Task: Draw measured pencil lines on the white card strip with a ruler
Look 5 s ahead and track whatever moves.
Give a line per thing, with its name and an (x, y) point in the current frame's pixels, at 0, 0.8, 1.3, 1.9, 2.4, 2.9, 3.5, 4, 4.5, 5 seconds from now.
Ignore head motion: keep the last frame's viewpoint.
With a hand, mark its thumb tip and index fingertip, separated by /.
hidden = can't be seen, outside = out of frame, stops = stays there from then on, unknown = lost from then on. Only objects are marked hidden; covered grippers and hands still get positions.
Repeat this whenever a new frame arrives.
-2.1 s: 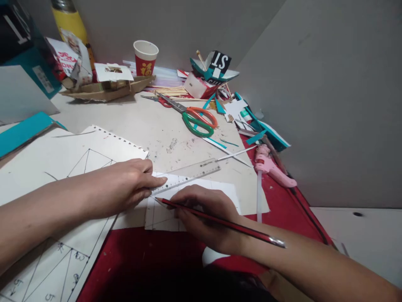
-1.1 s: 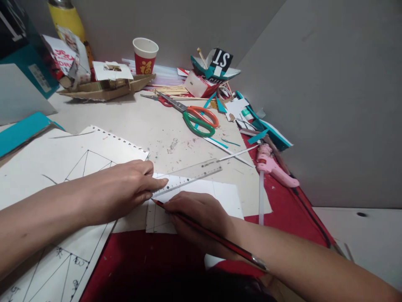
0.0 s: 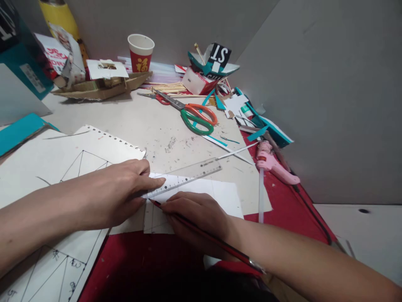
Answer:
red and black pencil: (206, 235) (266, 220) (218, 237) (208, 236) (209, 239) (214, 240) (224, 239) (231, 236) (240, 232) (250, 226)
left hand: (140, 199)/(157, 199) (144, 191)/(157, 196) (144, 193)/(155, 197) (147, 191)/(156, 196) (147, 190)/(157, 196) (149, 189)/(156, 196) (153, 187)/(154, 197) stops
right hand: (169, 215)/(161, 217) (212, 194)/(202, 193) (175, 217)/(170, 217) (166, 217)/(161, 215) (170, 215)/(165, 217) (173, 213)/(168, 215) (178, 213)/(173, 211) (184, 209)/(178, 208) (190, 203)/(182, 202) (196, 197)/(189, 195)

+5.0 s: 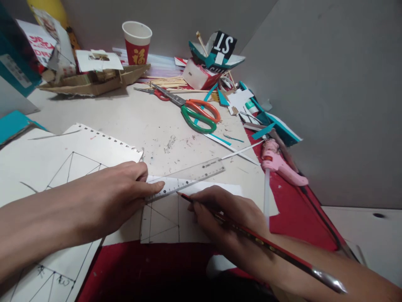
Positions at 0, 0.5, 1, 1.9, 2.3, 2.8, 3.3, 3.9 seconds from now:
red and black pencil: (260, 241) (263, 235) (301, 235) (242, 211) (208, 198) (208, 212) (225, 200) (336, 177)
clear plastic ruler: (183, 179) (184, 178) (178, 180) (163, 152) (161, 139) (161, 131) (142, 83) (245, 179)
white card strip with pencil lines: (190, 212) (190, 212) (190, 212) (198, 215) (195, 208) (195, 240) (183, 213) (172, 205)
left hand: (153, 192)/(147, 204) (151, 193)/(149, 205) (143, 202)/(155, 186) (132, 164)/(129, 168) (126, 156)/(125, 151) (124, 153)/(121, 148) (117, 141)/(109, 128) (173, 238)/(168, 225)
right hand: (197, 203)/(189, 202) (200, 201)/(191, 201) (241, 196)/(224, 186) (207, 185)/(200, 176) (192, 211)/(188, 180) (190, 225)/(182, 193) (192, 189)/(198, 183) (263, 157)/(244, 167)

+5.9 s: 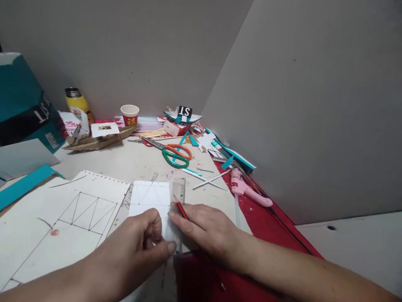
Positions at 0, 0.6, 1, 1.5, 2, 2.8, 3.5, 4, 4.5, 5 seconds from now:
red and black pencil: (198, 241) (214, 183) (206, 179) (197, 191) (207, 204) (196, 212) (186, 211) (189, 211) (171, 209) (194, 222)
clear plastic ruler: (178, 214) (186, 215) (176, 209) (167, 218) (164, 229) (167, 213) (169, 199) (168, 196) (159, 205) (160, 204)
white card strip with pencil lines: (151, 231) (147, 219) (147, 219) (147, 219) (143, 238) (165, 230) (173, 249) (174, 229) stops
left hand: (172, 242)/(155, 244) (181, 267)/(173, 259) (164, 246)/(181, 239) (164, 251)/(173, 228) (159, 209)/(161, 184) (155, 188)/(150, 188) (136, 236)/(124, 234) (127, 221)/(125, 230) (144, 209)/(144, 211) (142, 203)/(143, 209)
right hand: (186, 229)/(169, 216) (182, 179)/(183, 180) (175, 177)/(179, 177) (175, 185)/(174, 181) (182, 197)/(181, 185) (173, 217)/(176, 191) (167, 208)/(164, 187) (169, 207)/(163, 190) (155, 215)/(152, 204) (182, 217)/(171, 206)

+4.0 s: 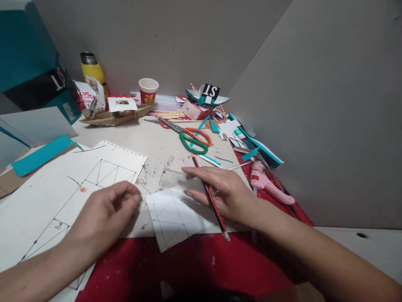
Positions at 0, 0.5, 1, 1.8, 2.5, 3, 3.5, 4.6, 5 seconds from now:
red and black pencil: (210, 196) (188, 192) (213, 208) (212, 196) (214, 200) stops
clear plastic ruler: (187, 180) (175, 187) (177, 186) (175, 186) (177, 188) (178, 188) stops
left hand: (144, 199)/(141, 206) (160, 189)/(159, 191) (159, 184)/(158, 189) (159, 182)/(161, 187) (158, 183)/(163, 185) (152, 183)/(158, 183) (167, 240)/(170, 222) (150, 189)/(162, 196) (149, 189)/(162, 194)
right hand: (188, 191)/(182, 173) (171, 196)/(167, 185) (199, 201)/(189, 190) (199, 192)/(190, 181) (201, 195)/(191, 185) stops

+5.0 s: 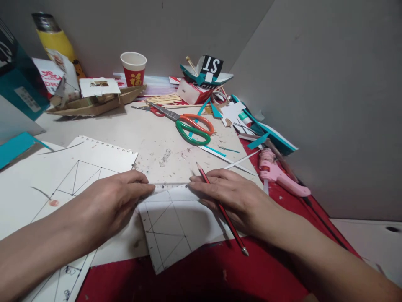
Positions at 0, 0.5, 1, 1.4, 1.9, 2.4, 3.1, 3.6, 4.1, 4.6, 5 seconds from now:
red and black pencil: (222, 208) (223, 211) (223, 212) (222, 212) (223, 211) (222, 212) (222, 215) (255, 234) (197, 222) (192, 226) (193, 232)
left hand: (139, 196)/(156, 200) (139, 196)/(155, 201) (141, 192)/(155, 200) (140, 191)/(156, 198) (143, 193)/(156, 200) (144, 190)/(155, 199) (140, 198)/(153, 206) stops
right hand: (206, 198)/(189, 189) (206, 196)/(188, 188) (207, 198)/(188, 190) (208, 198)/(187, 192) (207, 198)/(187, 190) (208, 199)/(187, 192) (210, 199)/(187, 193) (190, 217)/(169, 213) (159, 217)/(150, 216) (156, 220)/(146, 217) (158, 223)/(149, 222)

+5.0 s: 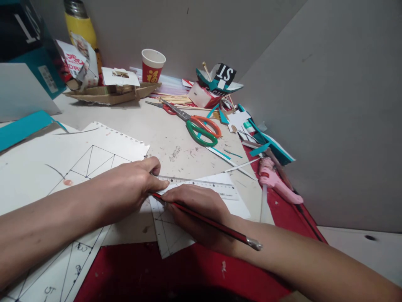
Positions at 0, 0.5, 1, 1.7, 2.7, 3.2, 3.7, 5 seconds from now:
red and black pencil: (205, 220) (214, 224) (222, 227) (234, 227) (250, 226) (253, 226) (239, 210) (211, 224)
left hand: (153, 191)/(160, 198) (155, 188)/(160, 198) (157, 189)/(160, 199) (162, 189)/(159, 199) (160, 189)/(160, 198) (162, 188)/(161, 197) (156, 188)/(161, 196) (151, 185)/(158, 198)
right hand: (170, 209)/(161, 208) (174, 210)/(167, 209) (178, 210)/(170, 209) (188, 205)/(180, 204) (199, 201)/(193, 207) (203, 202)/(195, 210) (187, 204)/(183, 206) (164, 208)/(167, 215)

